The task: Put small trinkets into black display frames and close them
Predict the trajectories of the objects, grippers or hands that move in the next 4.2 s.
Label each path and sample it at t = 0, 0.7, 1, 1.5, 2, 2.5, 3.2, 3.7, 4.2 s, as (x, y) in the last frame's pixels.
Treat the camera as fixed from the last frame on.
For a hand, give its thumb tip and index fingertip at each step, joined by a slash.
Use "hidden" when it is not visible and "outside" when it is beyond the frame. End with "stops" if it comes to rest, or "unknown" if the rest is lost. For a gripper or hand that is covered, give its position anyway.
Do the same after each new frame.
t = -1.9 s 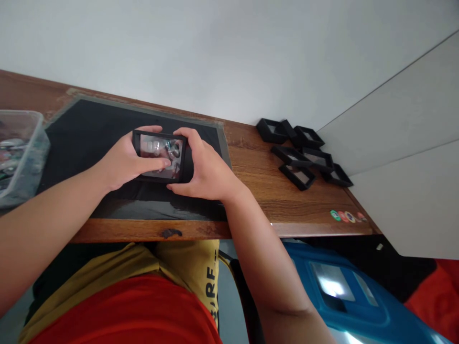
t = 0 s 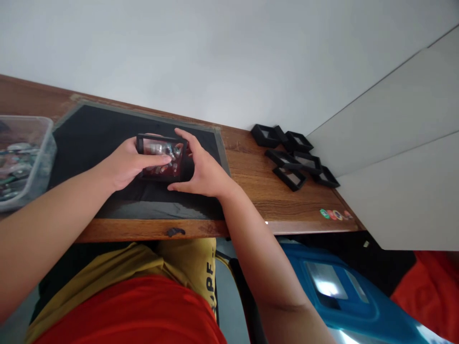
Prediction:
black display frame with trinkets: (162, 159) (164, 162) (164, 162) (170, 156) (172, 154) (174, 153) (171, 155) (171, 154) (173, 159)
left hand: (175, 162)/(167, 141) (170, 163)/(172, 148) (171, 163)/(170, 152) (173, 169)/(155, 124) (173, 171)/(157, 125) (167, 165)/(165, 133) (165, 165)/(165, 132) (164, 169)/(166, 133) (168, 158)/(164, 134)
right hand: (169, 188)/(171, 129) (171, 189)/(173, 144) (171, 189)/(174, 142) (174, 183)/(178, 138) (176, 175)/(177, 143) (175, 171)/(178, 148) (175, 160)/(180, 151) (173, 168)/(181, 150) unknown

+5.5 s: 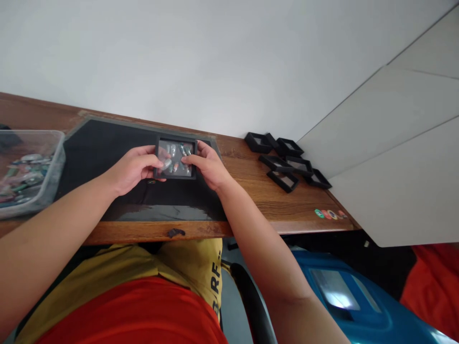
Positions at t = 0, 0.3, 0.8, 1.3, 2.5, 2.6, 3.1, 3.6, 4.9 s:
black display frame with trinkets: (176, 159) (173, 165) (174, 164) (174, 164) (175, 163) (175, 163) (171, 163) (169, 156) (165, 150)
left hand: (166, 164)/(167, 159) (162, 171)/(164, 167) (167, 174)/(165, 159) (166, 173)/(163, 159) (170, 178)/(165, 160) (170, 177)/(165, 160) (172, 159)/(165, 150) (170, 153)/(166, 152) (171, 149)/(164, 145)
right hand: (179, 159)/(184, 148) (177, 166)/(180, 146) (178, 163)/(182, 151) (177, 164)/(179, 151) (178, 162)/(180, 151) (178, 162)/(180, 151) (174, 161)/(178, 151) (173, 156)/(179, 153) (184, 140)/(178, 154)

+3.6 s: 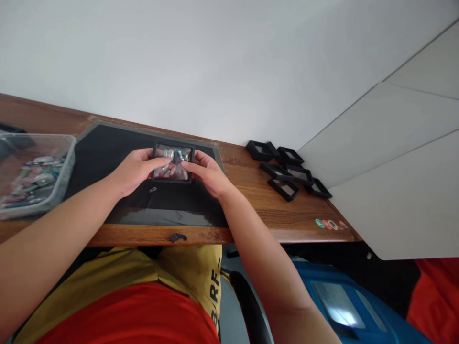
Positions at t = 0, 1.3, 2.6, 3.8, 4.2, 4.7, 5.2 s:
right hand: (178, 163)/(183, 159) (189, 148)/(182, 160) (181, 172)/(183, 160) (178, 171)/(180, 171) (173, 170)/(176, 170) stops

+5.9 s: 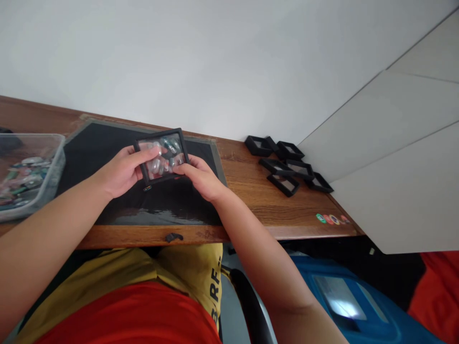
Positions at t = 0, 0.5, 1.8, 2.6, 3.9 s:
black display frame with trinkets: (163, 156) (165, 150) (167, 150) (166, 155) (168, 166)
left hand: (162, 146)/(163, 153) (166, 164)/(165, 150) (161, 155)/(161, 148) (165, 158)/(161, 153) (172, 170)/(168, 164)
right hand: (170, 168)/(174, 167) (172, 165)/(176, 163) (176, 169)/(181, 162) (172, 173)/(179, 165) (176, 161)/(179, 159)

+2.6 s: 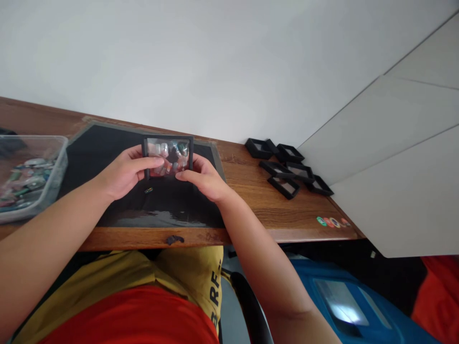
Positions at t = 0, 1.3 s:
black display frame with trinkets: (168, 158) (169, 168)
left hand: (166, 160)/(163, 156) (173, 172)/(169, 166)
right hand: (173, 175)/(180, 168) (177, 163)/(180, 162)

